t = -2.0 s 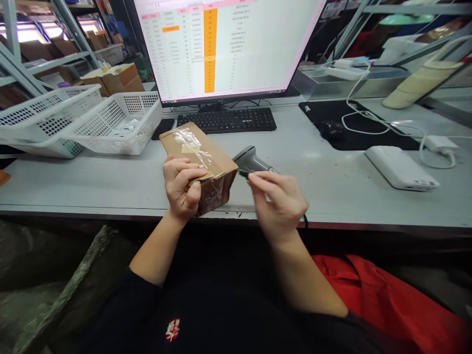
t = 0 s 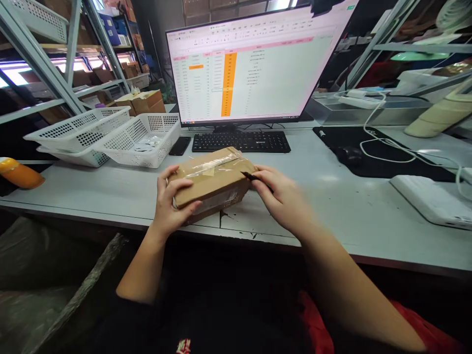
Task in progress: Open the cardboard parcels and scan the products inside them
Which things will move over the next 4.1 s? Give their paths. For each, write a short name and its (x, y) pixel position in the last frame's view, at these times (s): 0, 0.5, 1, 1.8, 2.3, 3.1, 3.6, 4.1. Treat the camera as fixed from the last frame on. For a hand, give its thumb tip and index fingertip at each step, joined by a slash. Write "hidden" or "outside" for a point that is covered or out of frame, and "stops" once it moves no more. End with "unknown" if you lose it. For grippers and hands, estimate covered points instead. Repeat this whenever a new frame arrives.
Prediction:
small taped cardboard box: (212, 183) (212, 187) (211, 189) (208, 189) (215, 188) (206, 192) (206, 187) (206, 181)
black pen-shaped cutter: (254, 179) (248, 196) (242, 194) (248, 187) (348, 157) (328, 187) (328, 187) hidden
left hand: (202, 202)/(191, 183) (208, 218)/(202, 205) (210, 221)/(204, 207) (208, 219)/(202, 206) (198, 210)/(194, 195) (203, 168)/(210, 159) (196, 152)/(203, 151) (213, 184)/(216, 182)
right hand: (255, 178)/(246, 176) (222, 197)/(210, 193) (214, 197)/(209, 198) (222, 190)/(216, 189) (309, 154)/(300, 152) (217, 184)/(211, 170) (224, 179)/(215, 171) (229, 173)/(214, 159)

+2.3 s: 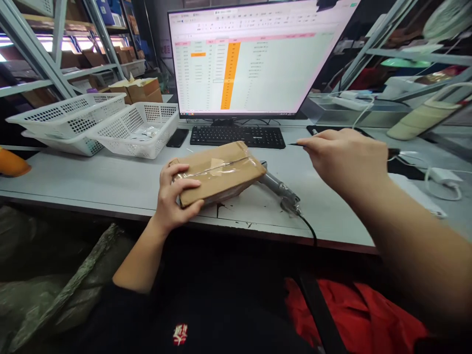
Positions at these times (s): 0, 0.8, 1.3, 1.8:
small taped cardboard box: (218, 176) (207, 181) (206, 176) (208, 169)
black pen-shaped cutter: (345, 148) (325, 177) (325, 177) hidden
left hand: (200, 196)/(196, 182) (205, 157)/(211, 150) (197, 142)/(204, 141) (217, 170)/(218, 170)
right hand: (307, 147)/(299, 145) (218, 173)/(212, 160) (226, 168)/(217, 161) (231, 162)/(216, 149)

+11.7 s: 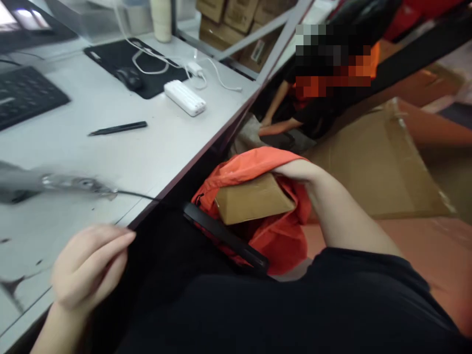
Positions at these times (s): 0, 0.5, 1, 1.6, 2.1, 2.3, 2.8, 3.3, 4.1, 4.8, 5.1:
larger cardboard box with 'beauty' lettering: (253, 200) (201, 231) hidden outside hidden hidden hidden hidden hidden hidden hidden
gray handheld barcode scanner: (37, 183) (37, 183) (37, 183) (37, 183) (13, 179) outside (34, 291) (23, 242) outside stops
left hand: (121, 246)/(133, 235) (163, 240)/(159, 213) unknown

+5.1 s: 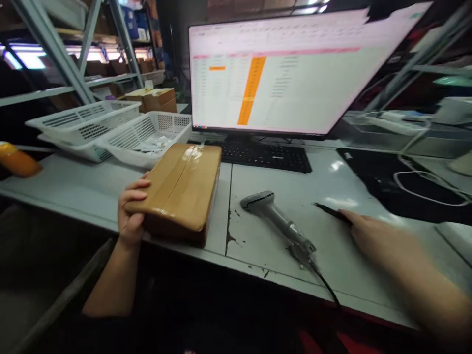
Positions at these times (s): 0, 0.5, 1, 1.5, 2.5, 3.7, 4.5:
black pen-shaped cutter: (341, 216) hidden (221, 282) (220, 276) (238, 284) (242, 294) (259, 235)
larger cardboard box with 'beauty' lettering: (181, 192) (198, 203) (202, 203) (201, 204) (207, 206) (207, 207) (173, 203)
left hand: (146, 213)/(143, 199) (182, 223)/(176, 209) (186, 224)/(192, 216) (187, 224)/(191, 215) (193, 223)/(200, 214) (202, 219)/(201, 212) (156, 268)/(132, 216)
right hand: (348, 225)/(335, 212) (282, 251)/(268, 231) (221, 253)/(206, 232) (219, 245)/(207, 225) (228, 247)/(216, 225) (229, 251)/(219, 230) (230, 176)/(227, 184)

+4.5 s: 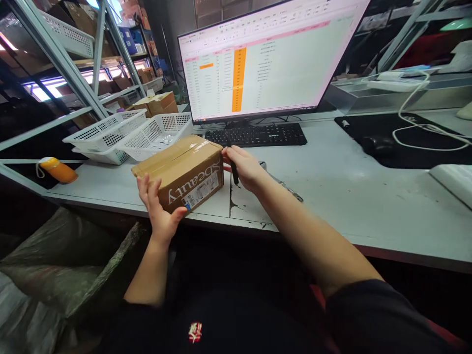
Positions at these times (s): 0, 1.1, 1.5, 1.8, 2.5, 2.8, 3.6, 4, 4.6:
black pen-shaped cutter: (234, 169) (213, 197) (226, 182) (212, 196) (208, 201) (212, 196) (238, 181) (248, 139) (209, 165)
larger cardboard box with 'beauty' lettering: (182, 175) (191, 177) (192, 177) (192, 177) (194, 178) (194, 178) (187, 180) (194, 187) (178, 189)
left hand: (176, 213)/(155, 184) (192, 192)/(190, 185) (189, 190)/(190, 188) (189, 190)/(190, 188) (188, 191)/(190, 188) (190, 192)/(191, 189) (133, 167)/(139, 154) (181, 224)/(171, 199) (182, 227)/(172, 210)
right hand: (224, 151)/(223, 158) (227, 204)/(205, 196) (237, 191)/(221, 182) (228, 203)/(210, 193) (217, 206)/(200, 199) (224, 201)/(210, 191) (236, 174)/(232, 177) (242, 145)/(237, 139) (176, 187)/(180, 190)

